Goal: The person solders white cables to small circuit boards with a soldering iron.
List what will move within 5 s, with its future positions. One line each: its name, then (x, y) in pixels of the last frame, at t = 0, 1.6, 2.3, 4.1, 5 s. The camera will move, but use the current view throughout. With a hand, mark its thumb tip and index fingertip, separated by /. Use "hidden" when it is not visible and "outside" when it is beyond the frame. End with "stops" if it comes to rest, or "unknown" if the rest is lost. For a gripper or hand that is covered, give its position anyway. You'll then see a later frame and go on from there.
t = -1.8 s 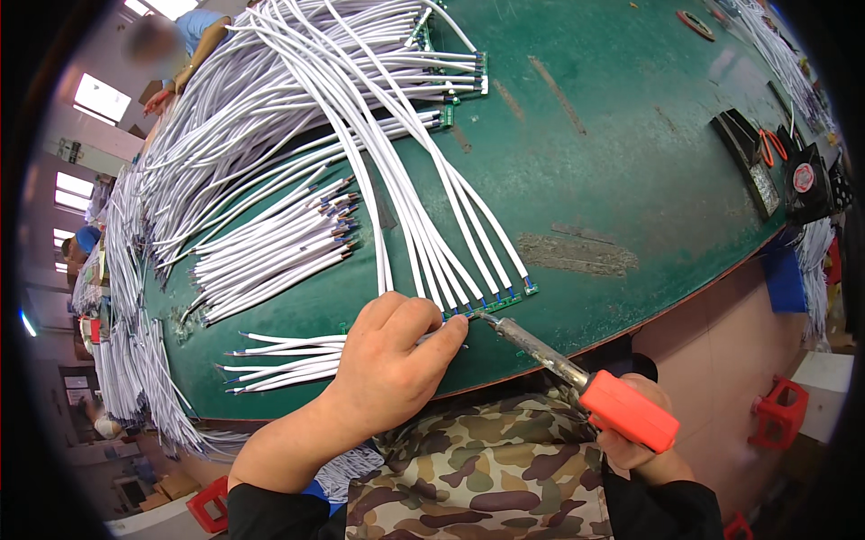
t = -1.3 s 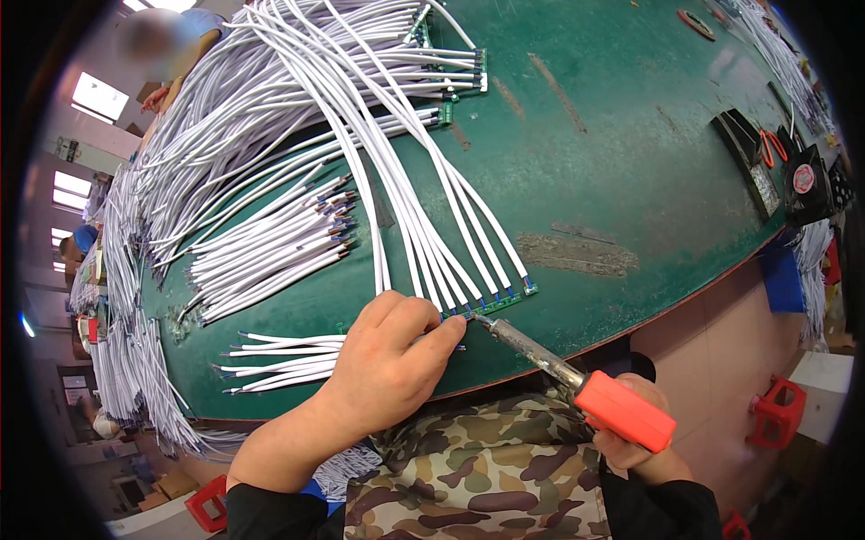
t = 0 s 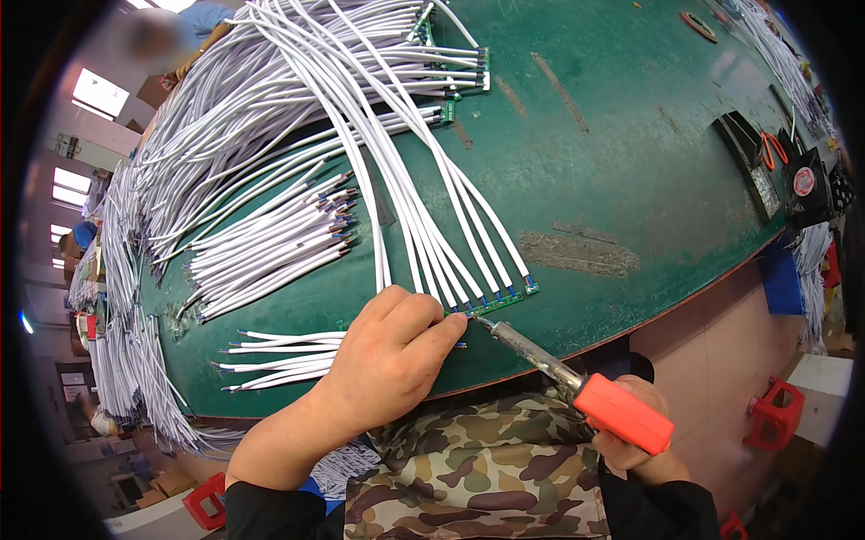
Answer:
orange soldering gun: (599, 397) (623, 391) (609, 392) (611, 395) (622, 389)
short white cable: (303, 339) (301, 346) (306, 343) hidden (365, 336)
right hand: (594, 423)/(596, 417) (591, 437)/(619, 389) (587, 430)/(614, 383) (606, 421)/(610, 397) (607, 423)/(612, 404)

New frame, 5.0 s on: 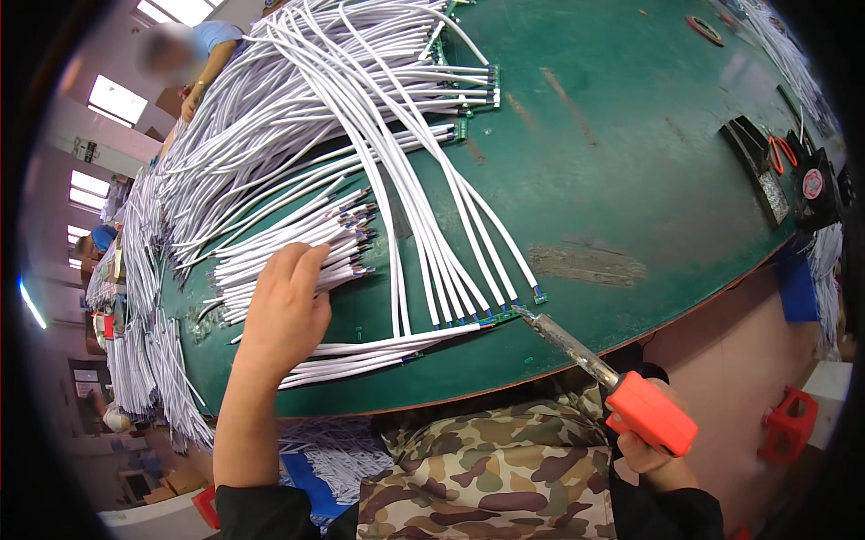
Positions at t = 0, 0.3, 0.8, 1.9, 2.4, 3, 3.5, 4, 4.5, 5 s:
small bunch of short white cables: (331, 274) (328, 278) (304, 252) (305, 304) (329, 302) (272, 270) (295, 270) stops
short white cable: hidden hidden hidden hidden hidden (326, 248) (330, 316) (341, 346) stops
left hand: (317, 294)/(322, 249) (309, 301)/(313, 273) (296, 267)/(300, 243) (383, 313)/(411, 287) (409, 311)/(426, 290) (339, 262)/(336, 239) (442, 331)/(447, 299) (461, 339)/(493, 323) stops
right hand: (615, 430)/(622, 412) (611, 438)/(625, 393) (608, 441)/(623, 399) (610, 434)/(620, 399) (608, 438)/(624, 395) (607, 437)/(624, 398) (607, 438)/(621, 407) (609, 439)/(628, 400) (599, 442)/(630, 395) (606, 431)/(612, 420)

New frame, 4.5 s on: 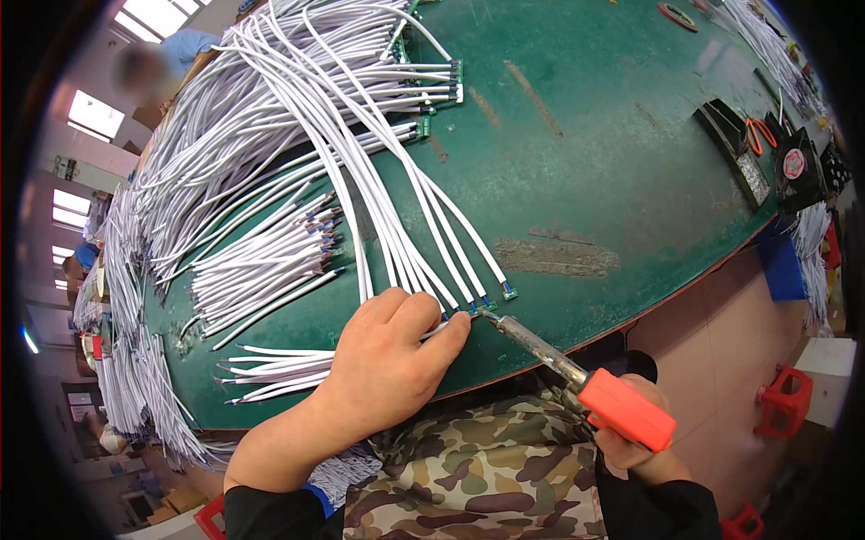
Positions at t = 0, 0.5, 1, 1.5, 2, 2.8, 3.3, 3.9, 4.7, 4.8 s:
orange soldering gun: (603, 394) (597, 394) (596, 396) (601, 395) (596, 394) (598, 395) (616, 384) (627, 388) (610, 392) (611, 392)
short white cable: (318, 354) (319, 354) (320, 354) (320, 354) (319, 353) (318, 353) (364, 339) hidden hidden hidden
short white cable: (272, 304) (272, 304) (272, 304) (272, 304) (272, 304) (272, 304) (254, 318) (307, 350) (334, 338) (334, 338)
left hand: (435, 343)/(465, 321) (436, 342)/(466, 321) (437, 342)/(466, 320) (437, 342)/(465, 320) (441, 343)/(466, 322) (438, 342)/(463, 322) (317, 299)/(321, 281) (427, 334)/(459, 312) (454, 338)/(480, 312) (454, 338)/(480, 312)
right hand: (583, 436)/(610, 387) (589, 425)/(595, 413) (587, 426)/(593, 414) (582, 433)/(607, 385) (589, 425)/(594, 415) (590, 426)/(593, 413) (597, 427)/(609, 383) (603, 434)/(627, 377) (589, 433)/(610, 386) (589, 433)/(609, 386)

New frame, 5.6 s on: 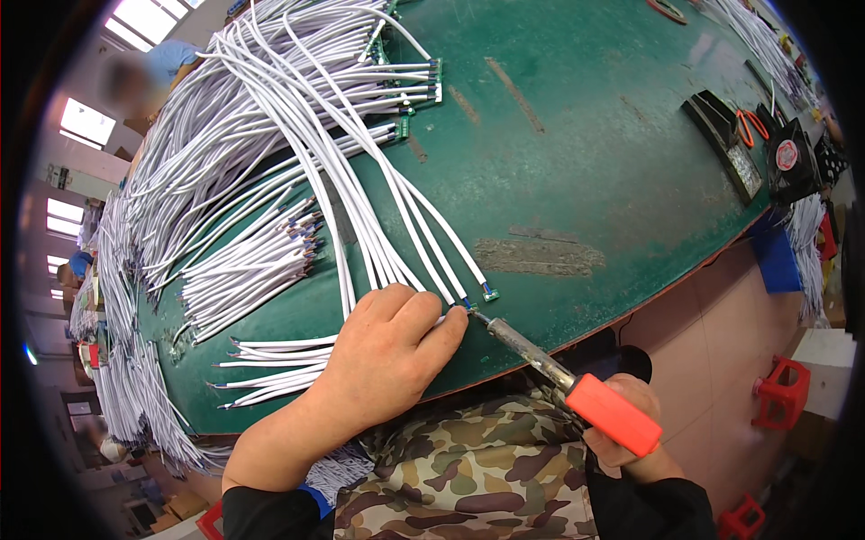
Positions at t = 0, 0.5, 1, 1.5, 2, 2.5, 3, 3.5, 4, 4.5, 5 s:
orange soldering gun: (589, 398) (597, 395) (592, 395) (599, 397) (610, 390) (609, 390) (623, 388) (617, 388) (603, 387) stops
short white cable: (320, 343) (320, 343) (320, 342) (318, 341) (359, 330) (359, 330) hidden hidden hidden hidden hidden
short white cable: hidden hidden hidden hidden hidden (285, 267) (300, 343) (322, 337) stops
left hand: (437, 339)/(463, 315) (435, 339)/(461, 315) (435, 338)/(460, 314) (432, 339)/(458, 314) (290, 296)/(291, 277) (280, 288)/(282, 275) (426, 316)/(466, 294) (441, 330)/(475, 304) stops
right hand: (580, 431)/(604, 382) (586, 427)/(589, 413) (581, 427)/(588, 406) (586, 427)/(589, 412) (589, 431)/(615, 378) (589, 429)/(612, 383) (600, 427)/(618, 392) (605, 417)/(608, 403) (582, 428)/(607, 379) (581, 428)/(605, 379) (588, 422)/(592, 406)

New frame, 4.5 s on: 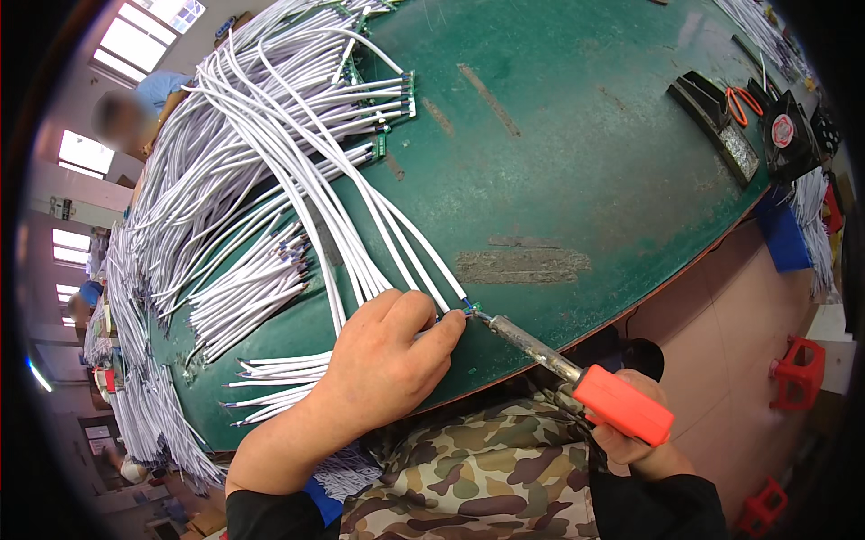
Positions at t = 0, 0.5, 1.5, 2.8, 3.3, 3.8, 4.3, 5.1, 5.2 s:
orange soldering gun: (597, 390) (595, 391) (605, 391) (667, 349) (752, 160) (744, 150) (749, 158) stops
circuit board strip with attached white cables: (368, 265) (368, 265) (368, 265) (359, 256) (368, 254) (364, 246) (349, 259) (274, 264) (250, 261)
left hand: (430, 346)/(460, 318) (428, 344)/(458, 316) (424, 346)/(455, 316) (319, 390)/(321, 357) (325, 382)/(330, 335) (320, 378)/(325, 342) (313, 382)/(317, 362) (176, 400)/(165, 384) (162, 388)/(155, 379)
right hand: (581, 432)/(602, 382) (586, 426)/(590, 409) (586, 435)/(606, 386) (653, 394)/(654, 352) (764, 166)/(746, 155) (756, 159)/(733, 147) (730, 194)/(764, 165) (271, 160)/(260, 172) (235, 136)/(225, 145)

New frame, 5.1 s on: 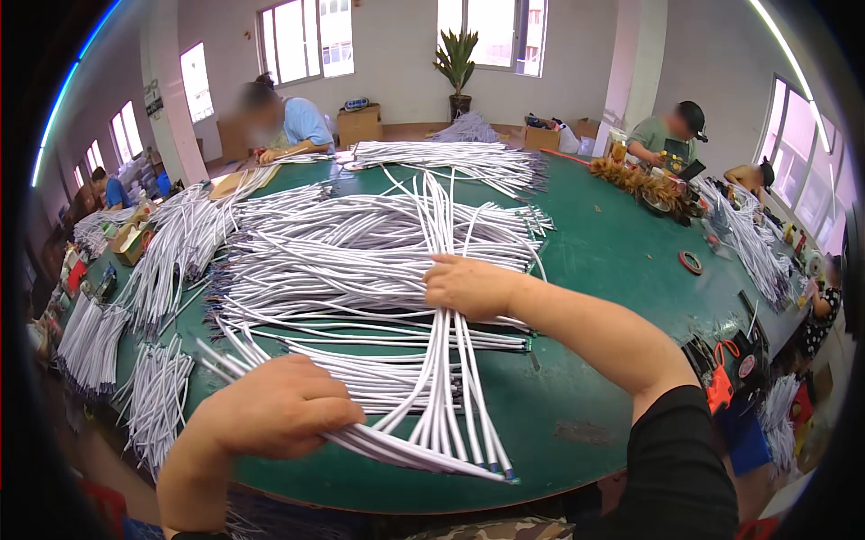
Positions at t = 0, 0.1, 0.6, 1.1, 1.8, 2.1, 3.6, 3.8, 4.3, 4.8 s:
circuit board strip with attached white cables: (449, 382) (435, 371) (429, 277) (506, 480) (479, 460) (476, 482) (480, 481) (482, 481) (480, 483) (480, 475)
left hand: (327, 434)/(354, 421) (313, 416)/(329, 408) (314, 149)/(314, 140) (604, 398)/(653, 377) (525, 420)/(531, 373) (527, 432)/(535, 408) (516, 448)/(533, 408) (517, 443)/(526, 399) (516, 448)/(522, 394) (510, 427)/(525, 416)
right hand: (450, 306)/(436, 307) (444, 275)/(433, 275) (730, 144)/(726, 111) outside/(549, 539) outside/(516, 505) outside/(508, 532) (553, 368)/(553, 360) (535, 365)/(532, 351) (571, 382)/(570, 379) (531, 495)/(537, 488)

